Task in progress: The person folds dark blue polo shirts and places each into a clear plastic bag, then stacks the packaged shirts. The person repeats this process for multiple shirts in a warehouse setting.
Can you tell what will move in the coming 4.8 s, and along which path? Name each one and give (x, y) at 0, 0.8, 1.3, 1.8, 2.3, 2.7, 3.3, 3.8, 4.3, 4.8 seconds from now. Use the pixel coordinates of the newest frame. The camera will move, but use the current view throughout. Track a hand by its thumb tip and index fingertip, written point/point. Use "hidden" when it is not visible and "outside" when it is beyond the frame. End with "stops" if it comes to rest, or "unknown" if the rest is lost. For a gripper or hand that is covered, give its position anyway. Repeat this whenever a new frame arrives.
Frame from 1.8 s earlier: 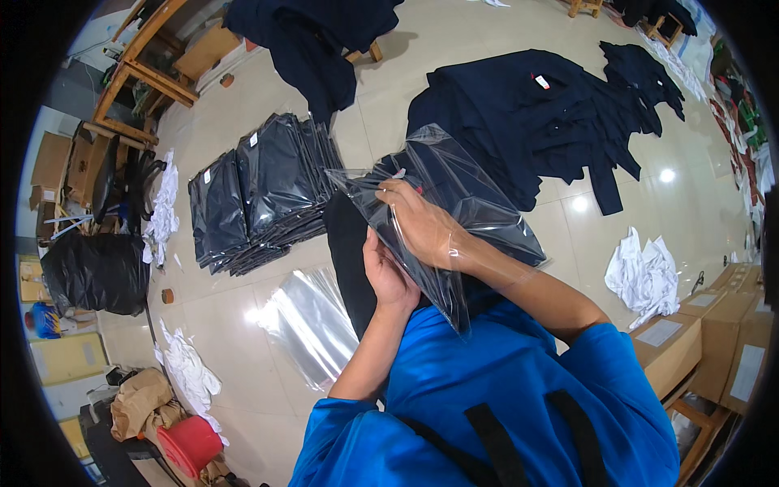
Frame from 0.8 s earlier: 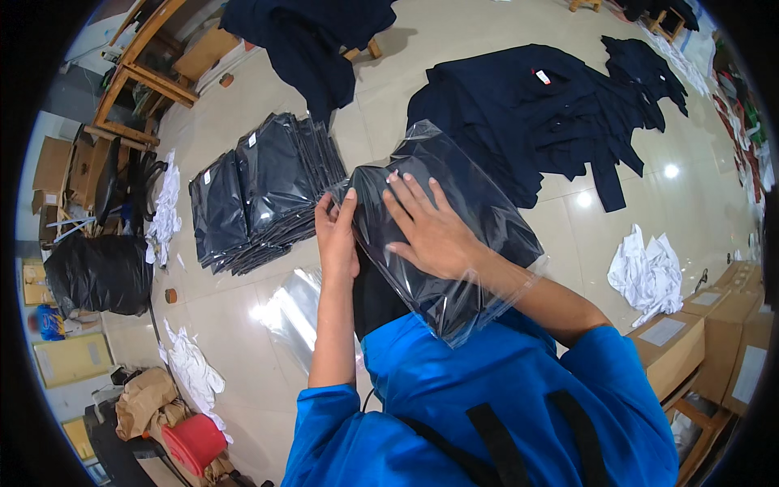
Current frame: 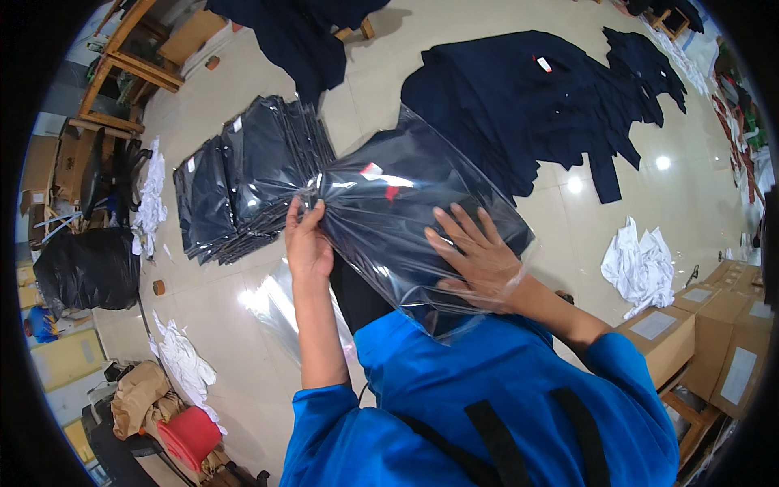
folded navy polo shirt in clear plastic bag: (416, 219) (421, 231) (416, 235) (421, 235) (428, 239) (437, 220) (411, 186) (380, 203) (405, 218) (409, 222)
left hand: (320, 205)/(303, 192) (319, 226)/(319, 227) (308, 238)/(319, 252) (358, 258)/(329, 225) (482, 171)/(469, 147) (492, 139)/(479, 143) (106, 198)/(102, 155) (149, 193)/(152, 186) (350, 322)/(352, 308) (376, 336)/(382, 328)
right hand: (442, 286)/(431, 234) (519, 180)/(532, 168) (489, 173)/(497, 160) (522, 209)/(506, 208) (497, 286)/(505, 273) (504, 278)/(510, 266) (611, 137)/(612, 100) (551, 52)/(524, 43) (511, 277)/(500, 264) (524, 290)/(513, 283)

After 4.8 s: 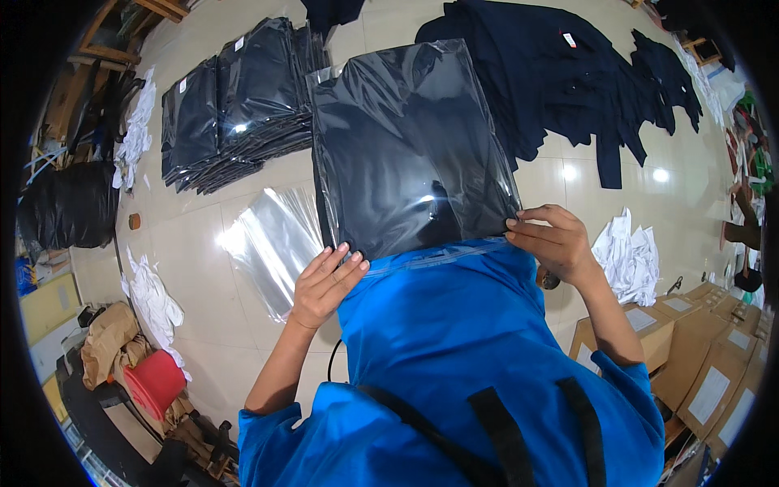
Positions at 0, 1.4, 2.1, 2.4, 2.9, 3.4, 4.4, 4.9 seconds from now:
folded navy polo shirt in clear plastic bag: (411, 152) (398, 165) (432, 156) (452, 145) (450, 138) (447, 125) (375, 111) (184, 128)
left hand: (355, 276)/(364, 267) (348, 276)/(335, 276) (347, 274)/(334, 277) (340, 275)/(331, 275) (337, 266)/(329, 266) (337, 254)/(327, 248) (435, 205)/(423, 139) (137, 163)/(159, 145)
right hand: (524, 246)/(516, 236) (349, 285)/(353, 274) (539, 244)/(540, 222) (519, 248)/(511, 239) (521, 233)/(515, 228) (510, 227)/(509, 220) (479, 125)/(470, 142) (533, 169)/(535, 180)

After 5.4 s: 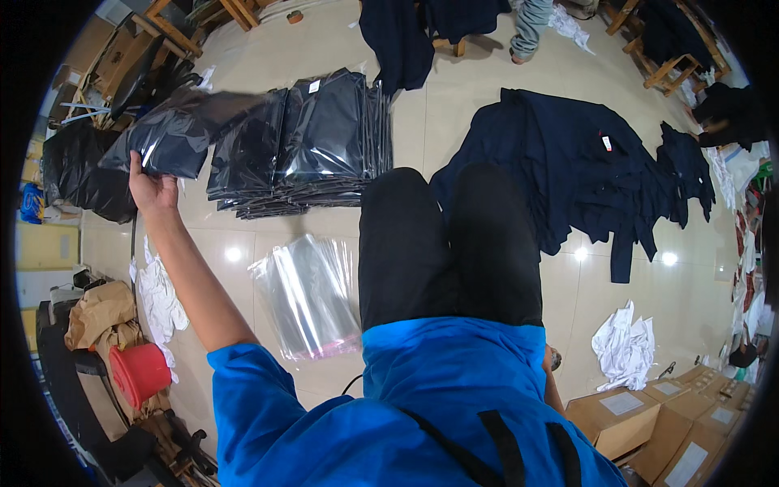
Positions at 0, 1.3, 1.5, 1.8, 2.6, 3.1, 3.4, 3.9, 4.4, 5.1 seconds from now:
folded navy polo shirt in clear plastic bag: (183, 128) (253, 147) (264, 148) stops
loose navy polo shirt: (572, 161) (572, 161) (572, 161) (576, 150) (595, 237) (561, 209) (553, 175) (478, 222) (517, 231) (474, 159)
left hand: (136, 151)/(149, 137) (250, 186)/(226, 189) (326, 230)/(312, 212) (379, 274)/(351, 244) (574, 156)/(570, 134) (655, 170)/(651, 168) (275, 22)/(312, 7) (255, 209)/(250, 197) (545, 240)/(547, 181) (364, 32)/outside
right hand: (535, 338)/(532, 341) (556, 272)/(557, 275) (556, 211)/(565, 204) (534, 162)/(560, 160) (570, 198)/(555, 174) (596, 221)/(574, 204) (620, 203)/(611, 193) (596, 207)/(588, 199) (553, 237)/(582, 171) (530, 219)/(534, 195)

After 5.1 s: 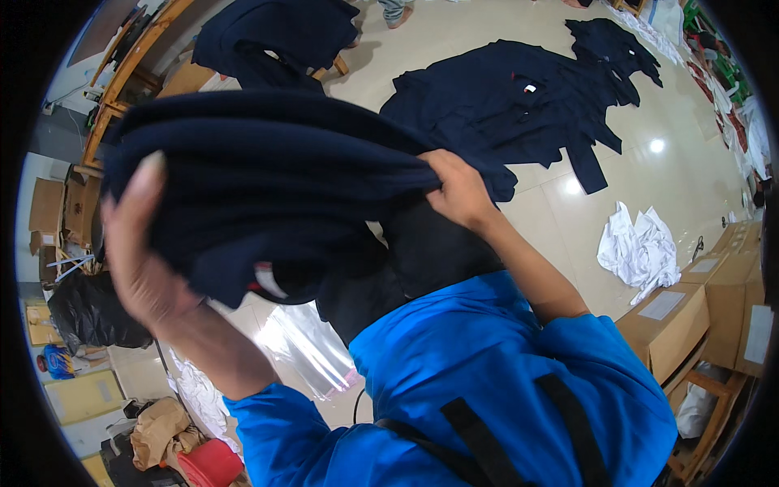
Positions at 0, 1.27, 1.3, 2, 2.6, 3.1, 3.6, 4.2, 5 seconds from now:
loose navy polo shirt: (280, 177) (395, 233) (393, 234) (394, 226) (387, 223) (395, 220) (360, 235) (384, 223) (380, 217)
left hand: (146, 178)/(152, 143) (297, 309)/(310, 304) (291, 308)/(303, 302) (263, 322)/(277, 315) (225, 328)/(236, 319) (317, 324)/(329, 319) (206, 356)/(210, 331) (318, 320)/(326, 319) (298, 289)/(319, 277)
right hand: (433, 183)/(421, 160) (489, 209)/(492, 211) (490, 203)/(491, 203) (532, 165)/(529, 170) (555, 154)/(553, 144) (501, 214)/(497, 215) (576, 162)/(558, 149) (541, 179)/(538, 173) (542, 129)/(533, 128)

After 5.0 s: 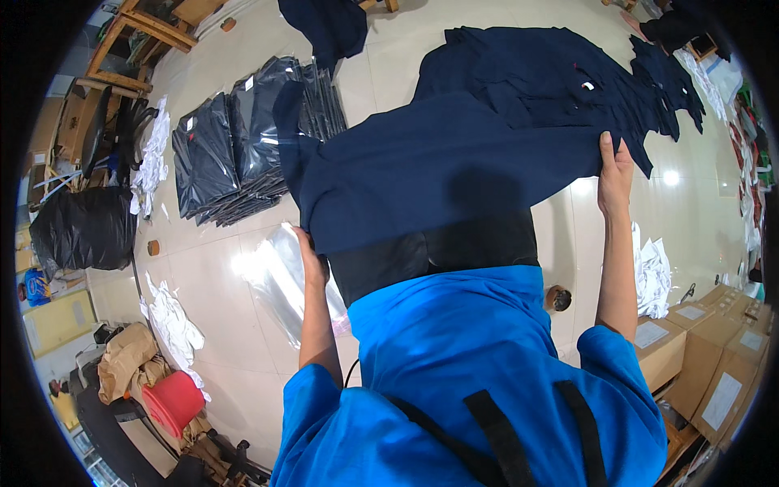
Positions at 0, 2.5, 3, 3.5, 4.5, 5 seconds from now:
loose navy polo shirt: (420, 170) hidden outside (386, 5) (441, 206) (447, 205)

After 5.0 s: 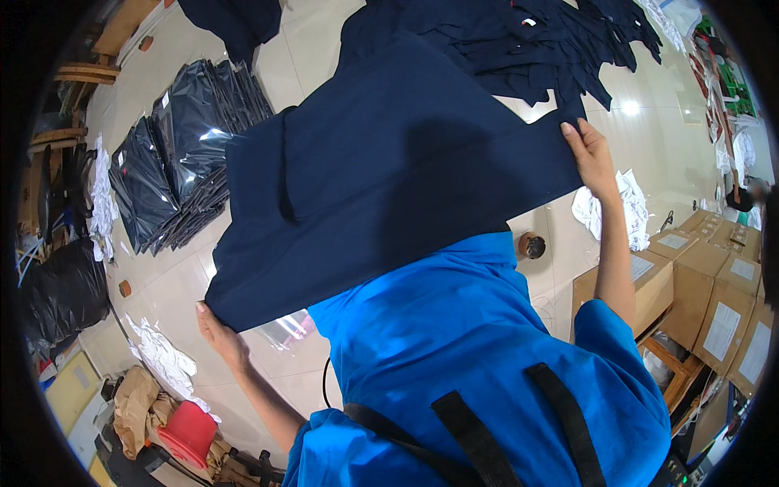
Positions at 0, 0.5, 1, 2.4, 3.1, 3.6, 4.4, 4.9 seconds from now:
loose navy polo shirt: (383, 177) (378, 183) (360, 179) (310, 179) (347, 178) (365, 178) (371, 182) (363, 179)
left hand: (201, 303)/(218, 300) (230, 300)/(240, 310) (233, 237)/(223, 229) (366, 230)/(368, 204) (285, 268)/(275, 261) (267, 289)/(261, 280) (285, 302)/(275, 279) (306, 253)/(281, 219)
right hand: (564, 125)/(559, 135) (546, 148)/(549, 154) (512, 147)/(515, 124) (368, 158)/(365, 148) (527, 124)/(505, 104) (498, 127)/(489, 127) (505, 144)/(503, 149) (486, 143)/(483, 111)

